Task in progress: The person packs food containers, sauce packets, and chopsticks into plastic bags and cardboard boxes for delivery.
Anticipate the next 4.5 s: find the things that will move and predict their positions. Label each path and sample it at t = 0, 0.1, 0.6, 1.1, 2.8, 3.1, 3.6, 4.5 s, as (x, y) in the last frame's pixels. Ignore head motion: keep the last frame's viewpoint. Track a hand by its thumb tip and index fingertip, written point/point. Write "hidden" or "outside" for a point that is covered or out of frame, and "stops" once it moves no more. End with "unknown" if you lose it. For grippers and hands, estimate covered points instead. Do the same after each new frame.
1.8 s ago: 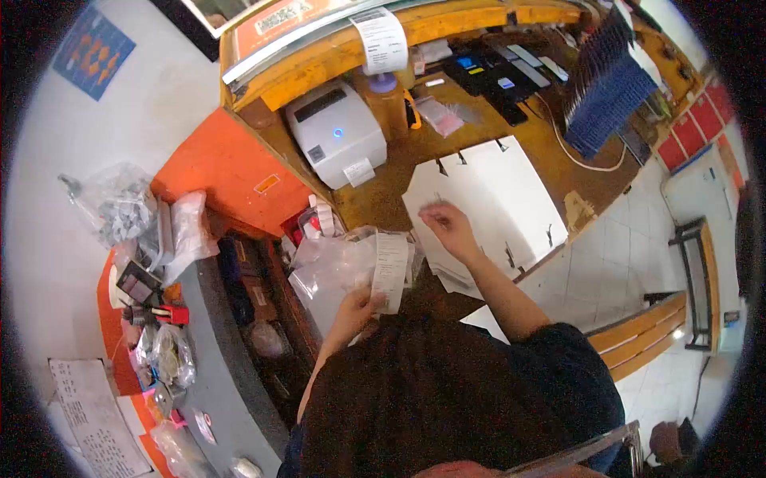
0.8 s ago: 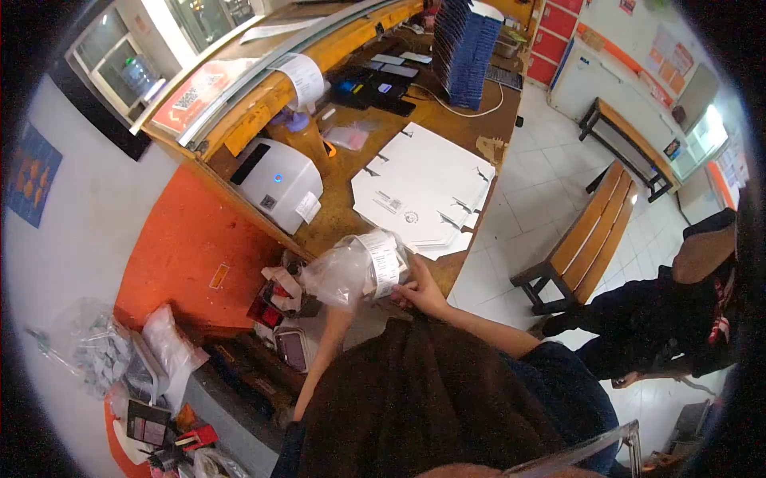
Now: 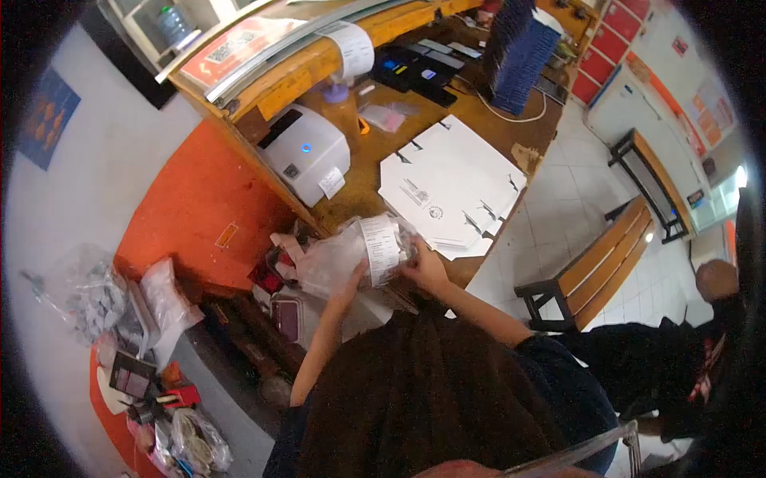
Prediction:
filled clear plastic takeaway bag: (356, 257) (357, 254) (349, 236) (349, 236) (349, 236) hidden hidden hidden
white paper receipt: (382, 249) (382, 244) (372, 216) hidden hidden hidden hidden hidden
clear plastic bag: hidden hidden hidden hidden hidden hidden (166, 300) (155, 345)
left hand: (364, 260)/(361, 255) (366, 260)/(361, 254) (345, 289)/(321, 288) (329, 405)/(329, 403) (270, 449)/(275, 446) (238, 448)/(240, 447) (231, 443)/(229, 442) (228, 470)/(228, 467)
right hand: (399, 269)/(410, 242) (399, 264)/(409, 236) (400, 267)/(403, 242) (318, 371)/(303, 369) (223, 378)/(222, 376) (178, 337)/(173, 337) (170, 301)/(169, 294) (190, 381)/(189, 382)

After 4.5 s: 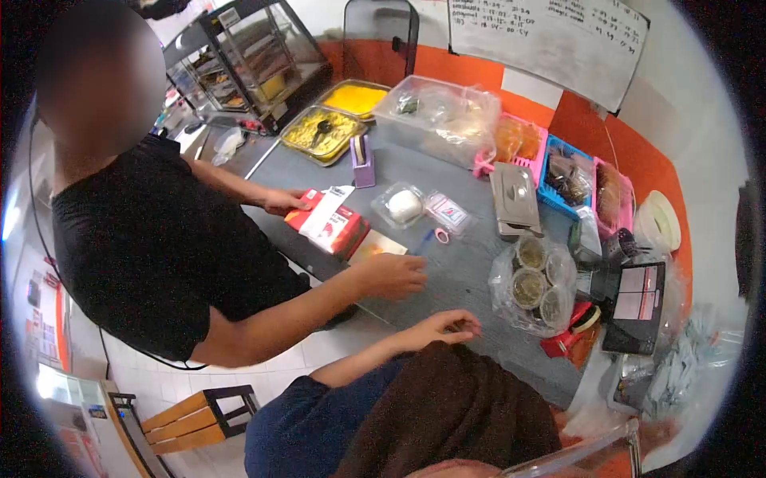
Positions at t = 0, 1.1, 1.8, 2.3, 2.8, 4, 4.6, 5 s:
clear plastic bag: (586, 421) (473, 340) (487, 342) (485, 315) (476, 319) (463, 299) (470, 367) (474, 351)
left hand: (469, 330)/(475, 321) (458, 358)/(475, 352) (423, 312)/(431, 306) (404, 306)/(410, 305) (485, 354)/(483, 339) (366, 315)/(365, 301) (381, 359)/(393, 352) (401, 355)/(410, 342)
right hand: (545, 388)/(548, 382) (489, 353)/(490, 343) (535, 359)/(534, 340) (561, 358)/(551, 330) (478, 348)/(483, 338) (566, 328)/(566, 317) (557, 362)/(548, 352) (534, 353)/(535, 343)

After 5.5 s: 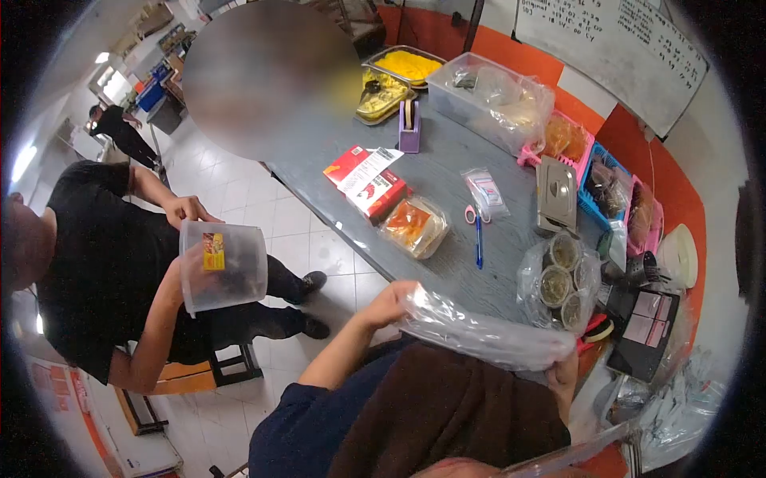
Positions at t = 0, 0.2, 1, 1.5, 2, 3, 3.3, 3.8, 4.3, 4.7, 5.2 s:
clear plastic bag: (485, 331) (482, 333) (468, 303) (493, 288) (484, 288) (493, 292) stops
red food box with receipt: (366, 183) (366, 183) (366, 183) (366, 183) (366, 183) (369, 189) (370, 190) (361, 202) (361, 203) (362, 207) (384, 252)
small cream cardboard food box: (415, 234) (415, 234) (415, 234) (415, 234) (415, 234) (412, 230) (413, 230) (412, 238) (419, 223) (429, 189) (433, 189)
clear rice container with sauce packets: (414, 225) (414, 225) (414, 225) (414, 225) (414, 225) (418, 223) (418, 222) (418, 230) (427, 211) (436, 173) (440, 176)
left hand: (420, 306)/(429, 295) (413, 330)/(424, 310) (435, 298)/(440, 291) (373, 293)/(376, 286) (355, 281)/(359, 278) (319, 158)/(346, 166) (339, 166)/(351, 173) (330, 186)/(340, 190) (327, 191)/(338, 191) (327, 195)/(337, 192) (349, 242)/(356, 229)
right hand: (548, 347)/(546, 334) (551, 340)/(538, 328) (474, 320)/(478, 304) (484, 300)/(487, 276) (482, 297)/(486, 283) (434, 223)/(453, 232) (426, 226)/(434, 228) (425, 232)/(437, 233) (435, 214)/(443, 213) (452, 172)/(453, 181) (408, 265)/(435, 252)

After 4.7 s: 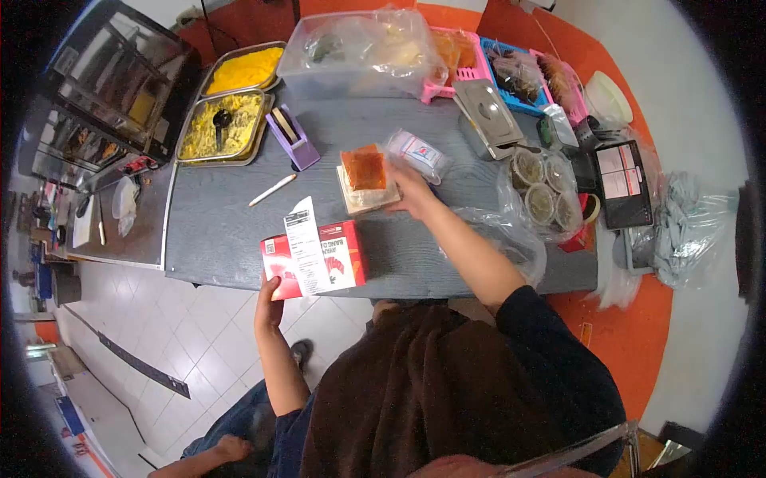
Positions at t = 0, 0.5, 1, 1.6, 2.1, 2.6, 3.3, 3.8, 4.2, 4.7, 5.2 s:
clear plastic bag: (503, 245) (503, 245) (503, 245) (503, 245) (459, 299) (457, 296) (464, 296) (475, 303) stops
red food box with receipt: (314, 259) (378, 290) (502, 247) (456, 270) (455, 270) (455, 270) (455, 270) (455, 270) (454, 271) (459, 271) (464, 271)
left hand: (275, 279)/(277, 263) (337, 308)/(326, 284) (477, 242)/(468, 225) (431, 289)/(414, 265) (404, 244)/(399, 238) (398, 273)/(392, 271) (423, 306)/(405, 280) (444, 310)/(419, 259) unknown
right hand: (389, 166)/(385, 168) (423, 295)/(429, 259) (529, 267)/(523, 260) (500, 266)/(495, 260) (491, 238)/(487, 232) (499, 281)/(496, 263) (489, 293)/(500, 264) (515, 278)/(521, 241) (489, 271)/(498, 233) stops

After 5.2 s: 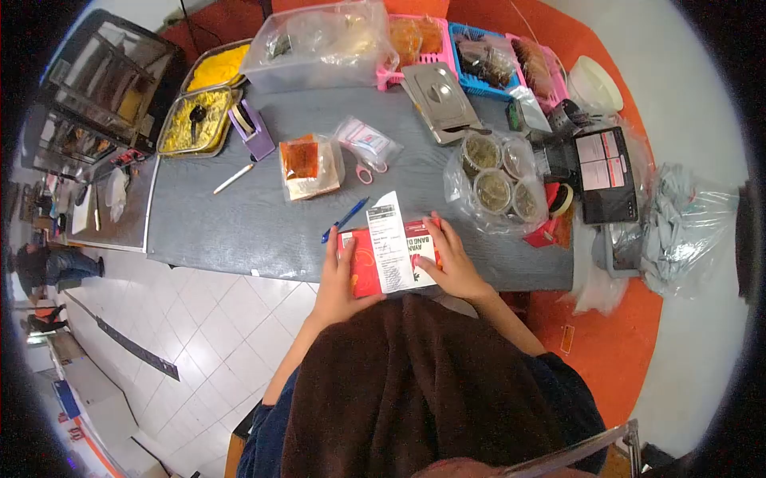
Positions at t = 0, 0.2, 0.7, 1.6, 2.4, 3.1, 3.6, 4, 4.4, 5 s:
small cream cardboard food box: (312, 177) (312, 177) (312, 177) (309, 187) (301, 216) (303, 235) (307, 258) (286, 267) stops
clear rice container with sauce packets: (309, 161) (309, 161) (309, 161) (303, 167) (297, 201) (300, 233) (301, 260) (278, 270) stops
left hand: (380, 295)/(354, 237) (381, 297)/(353, 237) (319, 243)/(289, 222) (280, 177)/(290, 174) (263, 232)/(267, 201) (275, 258)/(284, 223) (263, 270)/(285, 255) (248, 299)/(265, 270) (240, 288)/(259, 268) (244, 289)/(264, 270)
right hand: (420, 260)/(429, 220) (421, 258)/(428, 219) (415, 257)/(420, 224) (306, 160)/(320, 155) (312, 199)/(332, 169) (326, 224)/(336, 191) (351, 223)/(346, 218) (397, 249)/(403, 246) (407, 279)/(398, 258) (415, 292)/(406, 274)

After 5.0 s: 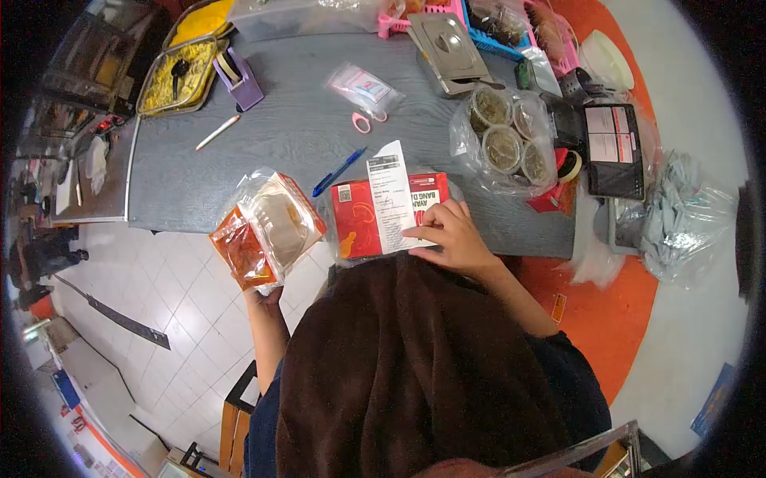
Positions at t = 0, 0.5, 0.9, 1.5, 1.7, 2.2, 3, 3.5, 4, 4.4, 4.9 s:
small cream cardboard food box: (280, 225) (277, 225) (271, 223) (271, 225) (276, 225) (313, 233) (340, 236) (345, 243) (357, 234) (357, 230) (360, 227)
clear rice container with sauce packets: (266, 231) (263, 232) (255, 232) (255, 233) (259, 234) (302, 238) (376, 240) (419, 213) (434, 189) (448, 205) (447, 226)
left hand: (230, 252)/(251, 229) (227, 257)/(248, 231) (220, 252)/(242, 226) (233, 244)/(250, 219) (241, 248)/(255, 220) (306, 251)/(299, 208) (356, 298)/(313, 194) (362, 270)/(293, 203) (373, 266)/(305, 195) (373, 263)/(301, 194) (352, 248)/(300, 202)
right hand: (419, 253)/(411, 232) (419, 253)/(413, 234) (417, 253)/(413, 237) (415, 253)/(412, 240) (416, 254)/(412, 240) (415, 259)/(411, 224) (404, 270)/(392, 213) (442, 231)/(434, 176) (451, 217)/(454, 184) (460, 226)/(462, 190) (475, 228)/(479, 206)

